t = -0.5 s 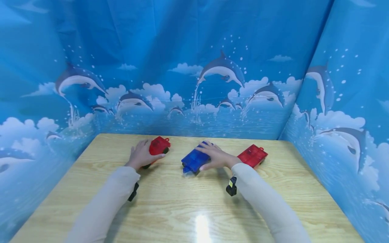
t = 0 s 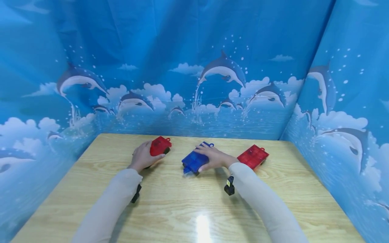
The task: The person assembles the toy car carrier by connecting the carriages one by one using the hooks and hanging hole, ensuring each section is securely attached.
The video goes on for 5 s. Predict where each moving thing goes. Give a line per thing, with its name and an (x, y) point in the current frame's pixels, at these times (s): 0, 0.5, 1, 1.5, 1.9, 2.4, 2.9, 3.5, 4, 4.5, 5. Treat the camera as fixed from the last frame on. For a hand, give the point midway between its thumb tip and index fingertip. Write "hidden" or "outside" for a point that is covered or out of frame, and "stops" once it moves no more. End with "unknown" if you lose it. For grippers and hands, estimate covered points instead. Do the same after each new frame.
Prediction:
red toy carriage: (152, 152) (153, 152) (152, 151) (149, 154) (148, 157) (149, 157) (151, 157) (152, 157) (154, 158) stops
left hand: (156, 148) (156, 148) (155, 149) (151, 152) (150, 155) (151, 156) (153, 156) (153, 156) (156, 157) stops

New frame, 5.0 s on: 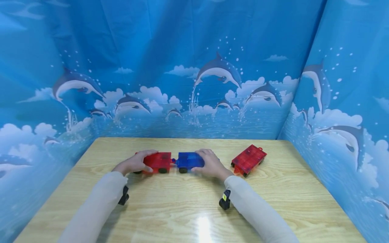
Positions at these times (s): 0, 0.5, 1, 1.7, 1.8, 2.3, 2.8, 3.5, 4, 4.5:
left hand: (155, 160) (158, 159) (179, 156) (202, 160) (201, 160) (201, 159) (201, 160) (201, 160) (203, 159) (204, 159)
right hand: (192, 160) (197, 157) (236, 154) (247, 161) (246, 161) (246, 161) (245, 161) (242, 159) (240, 159) (238, 158)

